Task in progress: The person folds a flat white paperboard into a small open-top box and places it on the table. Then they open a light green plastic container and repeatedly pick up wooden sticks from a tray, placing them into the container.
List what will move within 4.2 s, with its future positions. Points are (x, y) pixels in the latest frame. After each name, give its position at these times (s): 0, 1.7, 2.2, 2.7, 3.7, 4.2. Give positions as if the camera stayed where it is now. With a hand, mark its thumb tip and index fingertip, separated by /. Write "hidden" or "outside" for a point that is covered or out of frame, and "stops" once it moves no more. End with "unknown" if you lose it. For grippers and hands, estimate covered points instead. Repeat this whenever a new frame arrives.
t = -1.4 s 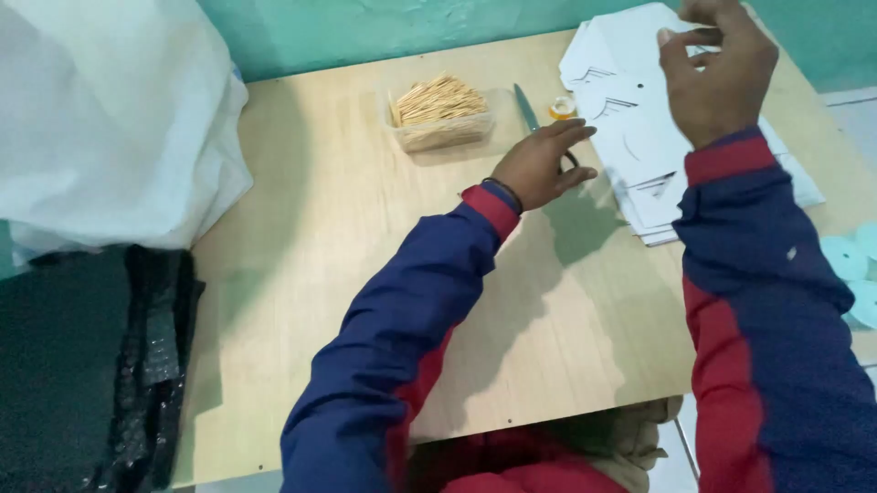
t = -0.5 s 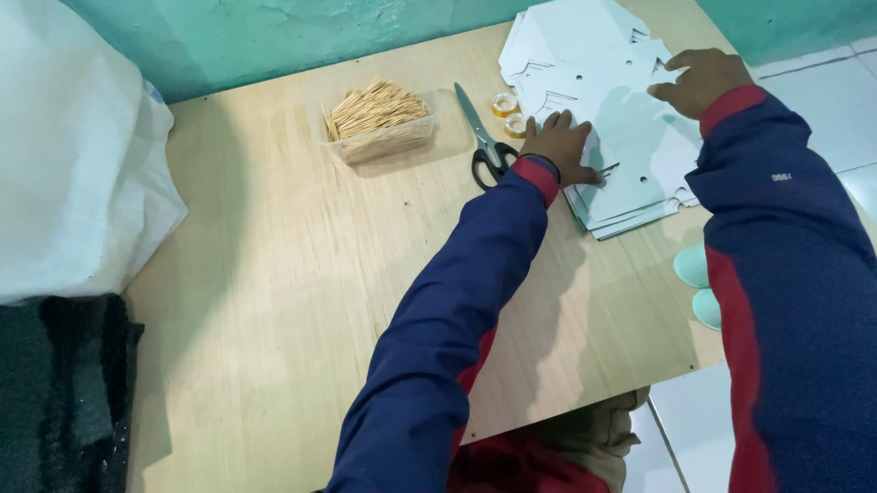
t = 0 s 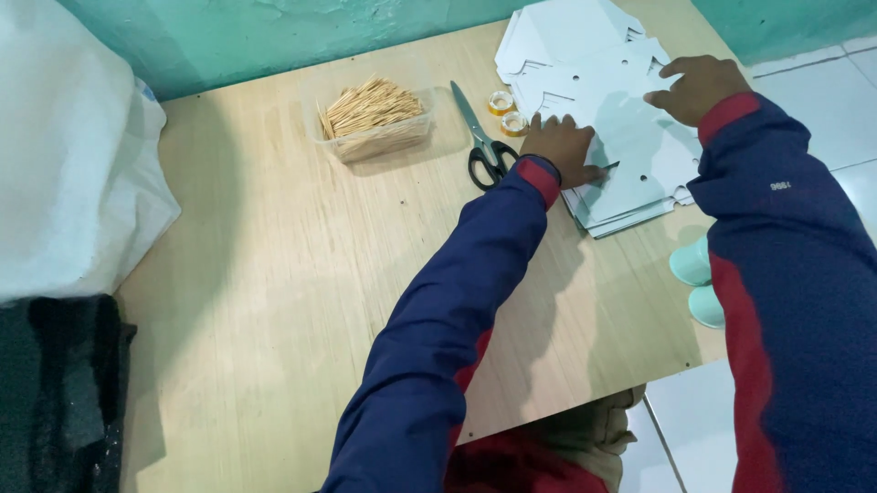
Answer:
white paperboard box: (610, 110) (375, 188) (366, 267) (354, 264) (326, 255) (317, 259)
right hand: (644, 94)/(665, 78) (498, 121)/(498, 130) (470, 255)/(485, 281) (534, 283)/(486, 266) (438, 266)/(437, 261) (422, 277)/(419, 270)

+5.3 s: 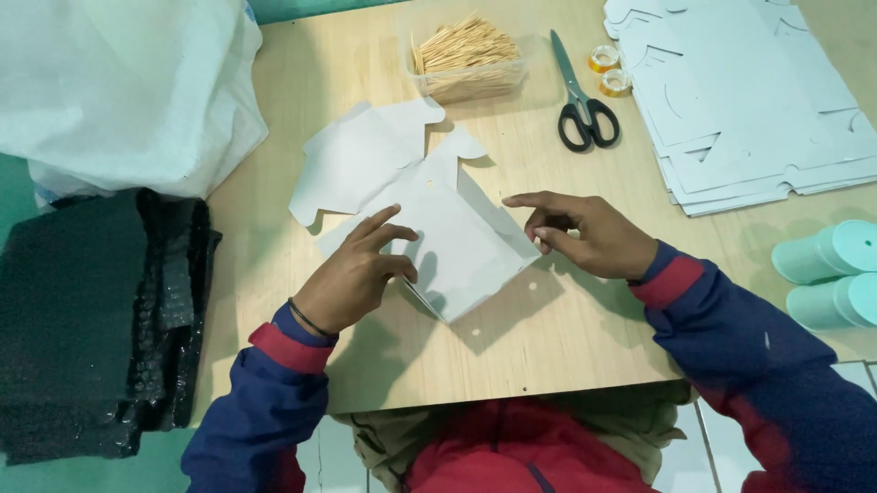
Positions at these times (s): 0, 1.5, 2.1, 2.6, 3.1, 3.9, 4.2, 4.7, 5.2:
white paperboard box: (425, 212) (396, 228) (518, 215) (523, 210) (529, 210) (531, 209) (532, 218) (526, 209) (511, 204)
left hand: (396, 274)/(410, 284) (404, 338)/(442, 333) (424, 291)/(432, 285) (417, 283)/(425, 273) (417, 280)/(420, 274) (445, 271)/(459, 259) (440, 263)/(453, 268) (446, 264)/(456, 266) (459, 271)/(464, 265)
right hand: (541, 230)/(509, 204) (469, 253)/(461, 251) (525, 277)/(525, 267) (508, 250)/(513, 241) (502, 251)/(509, 246) (516, 277)/(513, 247) (600, 333)/(582, 290) (558, 257)/(556, 249) (506, 255)/(508, 257)

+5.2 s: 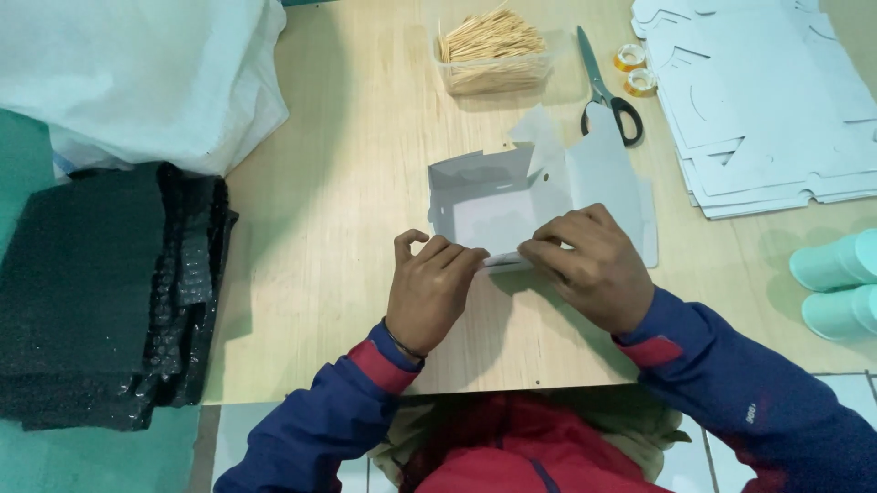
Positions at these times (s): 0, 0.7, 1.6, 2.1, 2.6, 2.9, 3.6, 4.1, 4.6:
white paperboard box: (534, 199) (533, 195) (509, 258) (471, 224) (496, 176) (492, 176) (494, 178) (495, 172) (497, 170)
left hand: (478, 264)/(483, 258) (481, 263)/(487, 255) (415, 212)/(436, 230) (424, 148)/(447, 158) (481, 273)/(492, 227) (481, 245)/(480, 236) (478, 221)/(476, 222) (494, 221)/(501, 217) (503, 226)/(512, 220)
right hand: (528, 249)/(530, 251) (509, 255)/(513, 261) (636, 180)/(621, 158) (554, 198)/(553, 197) (554, 213)/(552, 213) (552, 219)/(550, 215) stops

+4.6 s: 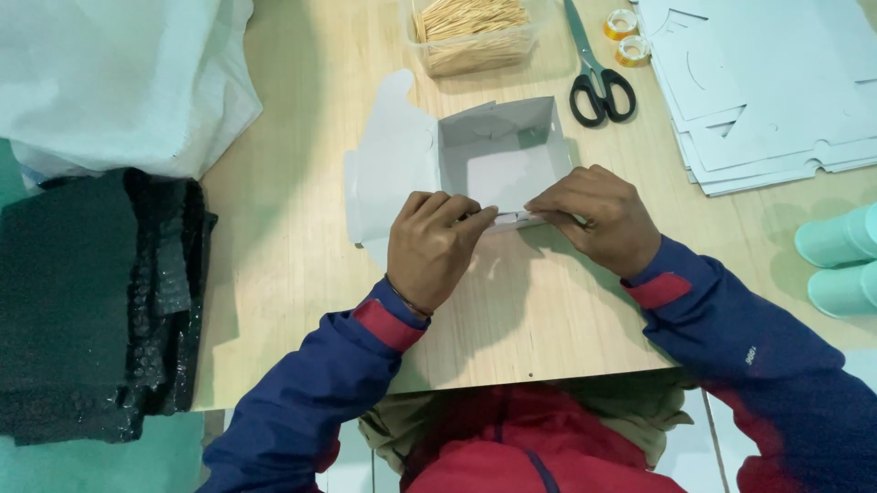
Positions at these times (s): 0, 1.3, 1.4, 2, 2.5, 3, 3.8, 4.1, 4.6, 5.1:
white paperboard box: (477, 162) (482, 180) (485, 193) (428, 238) (394, 227) (334, 166) (337, 174) (334, 174) (329, 169) (331, 164)
left hand: (485, 221)/(494, 214) (491, 237)/(488, 237) (479, 249)/(479, 249) (377, 285)/(373, 260) (350, 271)/(333, 253) (281, 199)/(279, 190) (278, 202)/(274, 188) (276, 201)/(269, 182) (274, 191)/(269, 171) (273, 181)/(270, 162)
right hand: (535, 212)/(530, 209) (552, 161)/(554, 135) (544, 150)/(543, 120) (497, 247)/(482, 200) (450, 248)/(436, 221) (382, 179)/(365, 150) (401, 196)/(379, 182) (399, 207)/(375, 182) (380, 240)/(369, 204) (379, 236)/(366, 204)

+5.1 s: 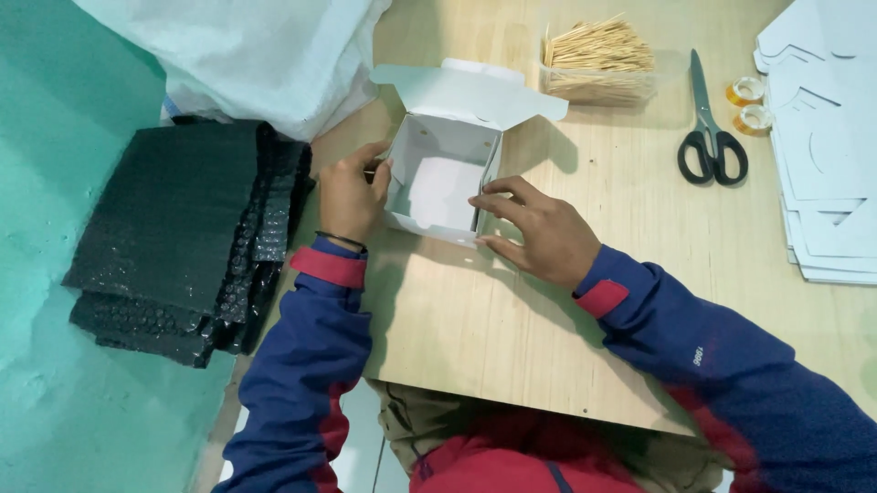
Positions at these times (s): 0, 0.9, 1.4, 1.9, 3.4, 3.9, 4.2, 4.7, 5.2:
white paperboard box: (445, 157) (444, 91) (458, 59) (451, 56) (457, 48) stops
clear tray of wooden sticks: (599, 59) (599, 59) (599, 59) (599, 59) (604, 66) (603, 128) (607, 152) (612, 154) (620, 163)
left hand: (387, 161)/(387, 143) (392, 86)/(396, 70) (407, 45)/(409, 33) (401, 49)/(399, 49) (522, 55)/(531, 62) (535, 116)/(534, 97) (532, 144)/(530, 122) (536, 147)/(533, 124) (656, 143)/(660, 113)
right hand: (481, 235)/(476, 203) (480, 140)/(478, 113) (486, 100)/(489, 87) (482, 96)/(484, 85) (685, 50)/(688, 37) (692, 122)/(694, 107) (706, 159)/(706, 137) (707, 160)/(708, 137) (762, 169)/(782, 151)

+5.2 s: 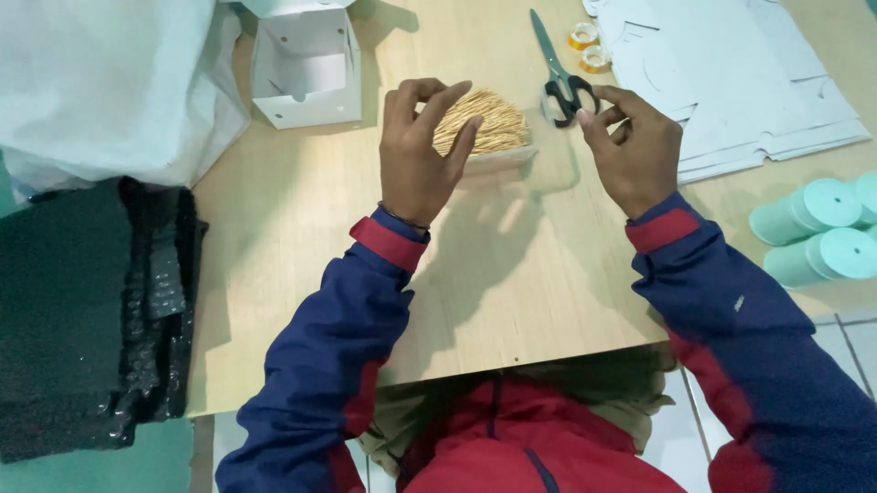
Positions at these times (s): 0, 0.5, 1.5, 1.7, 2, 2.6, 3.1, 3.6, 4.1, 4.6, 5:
light green plastic container: (809, 262) (822, 269) (848, 282) (846, 280) (821, 283) (600, 228) (501, 219) (493, 217) (492, 212) (492, 209) (491, 203)
light green container lid: (847, 253) (859, 259) outside outside (854, 271) (608, 212) (502, 200) (496, 196) (489, 187) (485, 180) (527, 160)
left hand: (476, 114)/(466, 86) (737, 215)/(756, 187) (813, 284)/(860, 256) (809, 284)/(860, 256) (789, 281)/(836, 257) (588, 235)/(599, 207) (492, 229)/(491, 196) (500, 238)/(479, 190) (491, 225)/(477, 184) stops
right hand: (583, 113)/(595, 92) (816, 203)/(844, 184) (842, 306)/outside (839, 298)/outside (817, 290)/outside (599, 237)/(628, 207) (510, 233)/(517, 197) (508, 225)/(514, 199) (474, 218)/(486, 173) (473, 211)/(480, 154) (520, 191)/(530, 133)

